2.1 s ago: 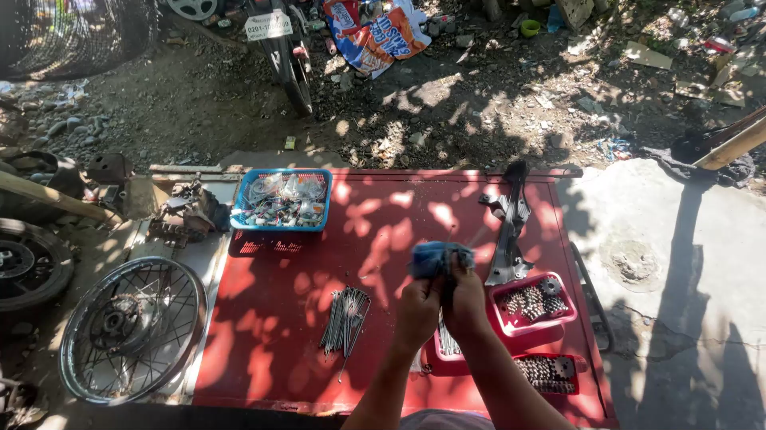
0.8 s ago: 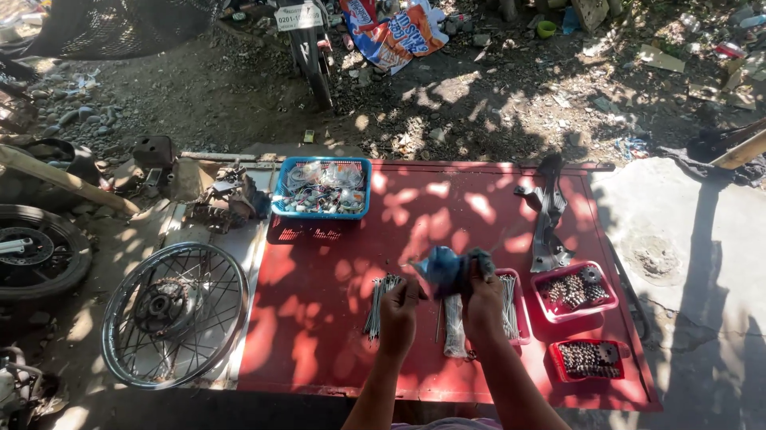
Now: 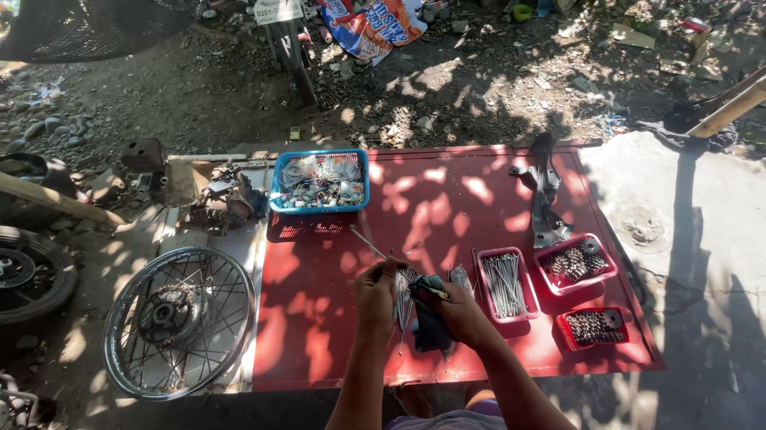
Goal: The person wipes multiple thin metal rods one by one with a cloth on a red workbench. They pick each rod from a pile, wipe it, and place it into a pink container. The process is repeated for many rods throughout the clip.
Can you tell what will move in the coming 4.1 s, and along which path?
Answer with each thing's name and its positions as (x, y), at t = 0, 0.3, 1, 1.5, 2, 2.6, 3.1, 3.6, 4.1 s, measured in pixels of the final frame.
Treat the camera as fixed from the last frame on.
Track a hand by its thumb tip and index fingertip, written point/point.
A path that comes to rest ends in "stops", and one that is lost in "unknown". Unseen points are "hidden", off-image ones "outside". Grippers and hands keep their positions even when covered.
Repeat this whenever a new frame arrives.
blue cloth rag: (430, 311) (425, 316) (445, 311) (498, 282) (507, 309) (518, 296) (503, 227) (484, 262) (474, 300)
small bunch of metal spokes: (381, 253) (382, 248) (420, 252) (464, 235) (487, 287) (478, 277) (496, 256) (470, 255) (431, 263)
left hand: (390, 260)/(405, 267) (399, 260)/(409, 260) (442, 275)/(442, 273) (480, 261)/(479, 262) (502, 296)/(500, 297) (474, 280)/(486, 288) (494, 263)/(498, 278) (465, 260)/(463, 266) (412, 235)/(404, 259)
right hand: (425, 304)/(414, 307) (419, 307)/(410, 309) (442, 287)/(439, 265) (486, 267)/(483, 261) (504, 301)/(501, 297) (516, 278)/(521, 278) (508, 224)/(509, 222) (491, 223)/(497, 242) (456, 253)/(471, 278)

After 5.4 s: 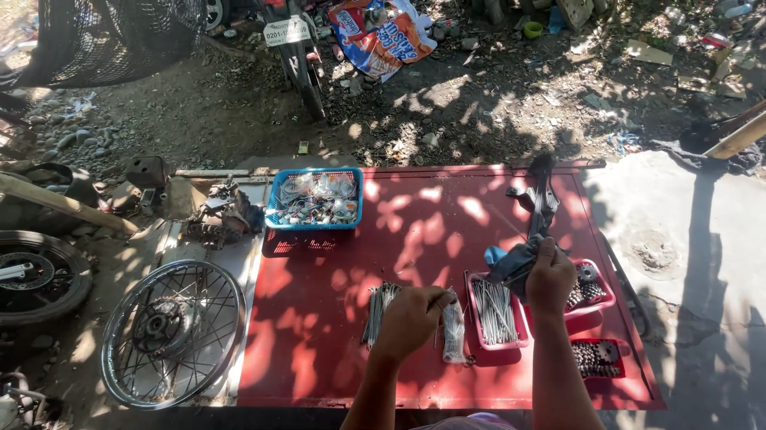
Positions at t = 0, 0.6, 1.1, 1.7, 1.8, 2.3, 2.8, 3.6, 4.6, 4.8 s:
blue cloth rag: (515, 264) (517, 261) (515, 254) (491, 280) (489, 278) (474, 272) (491, 248) (451, 256) (410, 296) (392, 321)
small bunch of metal spokes: (452, 290) (498, 271) (481, 268) (453, 268) (453, 267) (427, 273) (417, 274) (416, 285) (392, 257) (359, 255)
left hand: (444, 295)/(448, 309) (479, 287)/(487, 301) (474, 280)/(481, 287) (431, 273)/(433, 270) (429, 274)/(433, 272) (410, 285)/(414, 292) (403, 273)/(412, 277) (424, 283)/(425, 301) (392, 267)/(396, 259) (367, 263)/(381, 267)
right hand: (546, 240)/(533, 258) (547, 221)/(528, 234) (536, 219)/(524, 243) (488, 255)/(491, 268) (492, 254)/(490, 262) (502, 242)/(486, 243) (507, 241)/(503, 235) (429, 269)/(421, 266) (414, 286)/(404, 272) (390, 306)/(385, 313)

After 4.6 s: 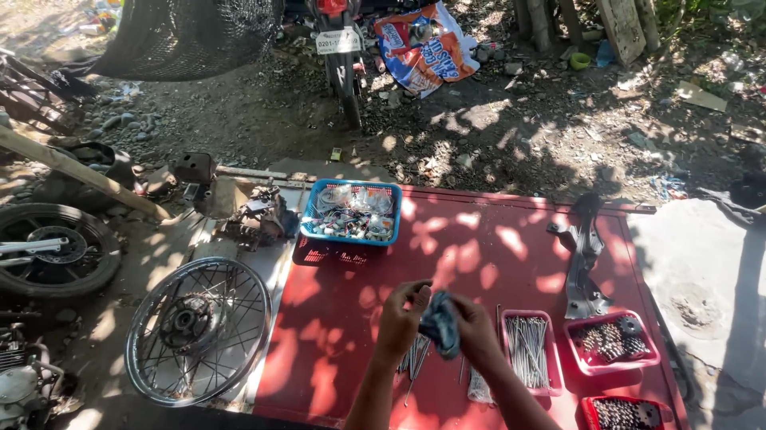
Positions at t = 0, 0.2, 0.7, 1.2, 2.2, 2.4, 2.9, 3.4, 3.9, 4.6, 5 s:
blue cloth rag: (440, 324) (420, 347) (455, 327) (485, 367) (507, 403) (508, 406) (505, 426) outside outside outside outside
small bunch of metal spokes: (429, 282) (394, 275) (409, 268) (455, 298) hidden hidden hidden (462, 407) (452, 392) (452, 378) (448, 375)
single metal spoke: (462, 368) (462, 368) (462, 368) (462, 368) (462, 368) (462, 368) (462, 368) (462, 368) (462, 368) (450, 353) hidden
left hand: (428, 292)/(432, 284) (401, 283)/(415, 289) (418, 288)/(420, 277) (469, 320)/(468, 305) (503, 384)/(499, 381) (504, 386)/(503, 383) (502, 406)/(505, 414) (469, 418)/(467, 423) (442, 408)/(439, 405) (455, 397)/(447, 397) (451, 392)/(456, 398)
right hand: (446, 314)/(437, 298) (421, 331)/(414, 338) (475, 288)/(467, 310) (467, 326)/(462, 331) (504, 396)/(505, 403) (508, 392)/(509, 401) (501, 395)/(498, 404) (474, 427)/(472, 423) (452, 410)/(456, 405) stops

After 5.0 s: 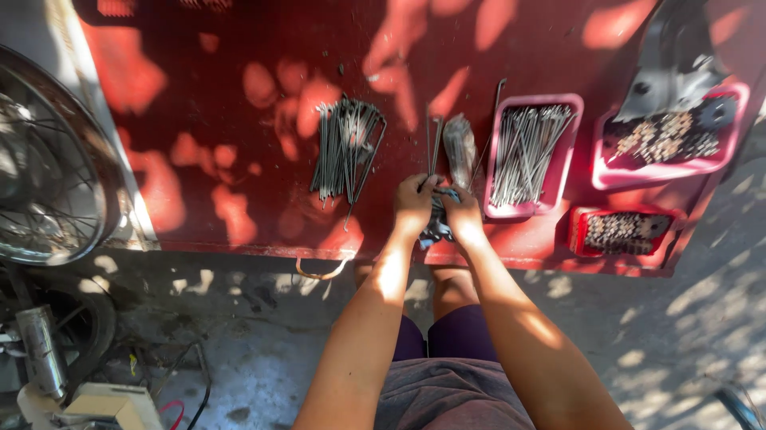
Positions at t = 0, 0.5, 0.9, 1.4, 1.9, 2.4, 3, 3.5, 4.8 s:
blue cloth rag: (438, 217) (512, 328) (668, 325) outside outside outside (463, 409) (450, 421) (596, 375)
small bunch of metal spokes: (433, 153) (421, 134) (575, 310) (548, 402) outside outside (328, 396) (342, 404) outside
left hand: (434, 177)/(441, 181) (423, 176)/(442, 184) (548, 327)/(544, 296) (501, 414)/(523, 391) outside outside/(344, 426) outside/(334, 422) outside/(330, 419) outside/(354, 424)
right hand: (440, 197)/(441, 190) (509, 309)/(495, 294) outside/(720, 251) outside unknown

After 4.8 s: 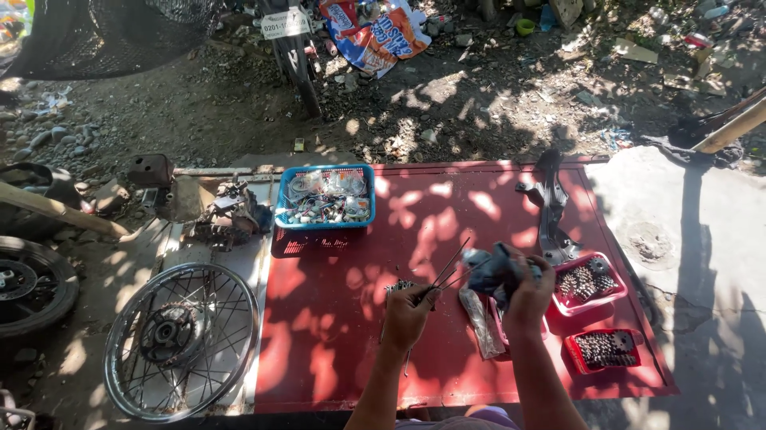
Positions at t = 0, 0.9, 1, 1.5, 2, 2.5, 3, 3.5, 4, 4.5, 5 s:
blue cloth rag: (493, 272) (501, 269) (503, 277) (546, 309) (539, 287) (555, 272) (472, 315) (447, 304) (455, 302) (455, 311) (455, 322)
small bunch of metal spokes: (445, 272) (471, 284) (468, 285) (501, 283) (490, 291) (444, 281) (428, 252) (419, 247) (421, 246) (411, 244) (436, 254)
left hand: (436, 287)/(439, 293) (467, 290)/(468, 304) (469, 287)/(470, 302) (493, 293)/(484, 300) (495, 294)/(495, 306) (447, 283)/(455, 300) (429, 259)/(440, 272) (422, 249)/(434, 252) (431, 253)/(432, 254) (414, 246)/(424, 251) (445, 247)/(453, 250)
right hand: (524, 257)/(534, 255) (517, 261)/(516, 268) (516, 262)/(518, 272) (547, 268)/(547, 279) (569, 253)/(563, 263) (575, 255)/(562, 244) (464, 291)/(478, 310) (444, 312)/(448, 311) (458, 274)/(460, 291) (451, 281)/(458, 290) (434, 317)/(445, 323)

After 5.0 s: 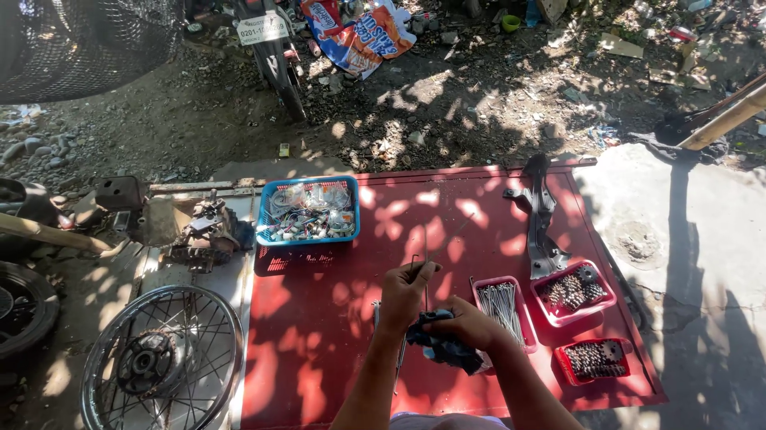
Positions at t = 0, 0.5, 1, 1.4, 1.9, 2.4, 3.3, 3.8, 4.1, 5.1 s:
blue cloth rag: (443, 342) (441, 299) (441, 344) (444, 327) (444, 324) (436, 332) (448, 303) (449, 314) (469, 308) (491, 297)
small bunch of metal spokes: (423, 270) (409, 254) (423, 272) (427, 266) (407, 246) (385, 254) (407, 254) (412, 261) (419, 258) (463, 268)
left hand: (431, 262)/(440, 264) (416, 255)/(422, 256) (428, 279)/(433, 274) (434, 283)/(439, 276) (407, 263)/(422, 276) (389, 264)/(405, 268) (417, 269)/(424, 272) (423, 269)/(427, 275) (428, 269)/(437, 272) (463, 269)/(469, 299)
right hand: (422, 337)/(433, 342) (465, 268)/(472, 280) (428, 337)/(427, 340) (443, 303)/(435, 309) (426, 303)/(433, 320) (423, 322)/(421, 326) (460, 297)/(449, 280) (464, 314)/(450, 302) (476, 297)/(470, 287) (499, 277)/(495, 290)

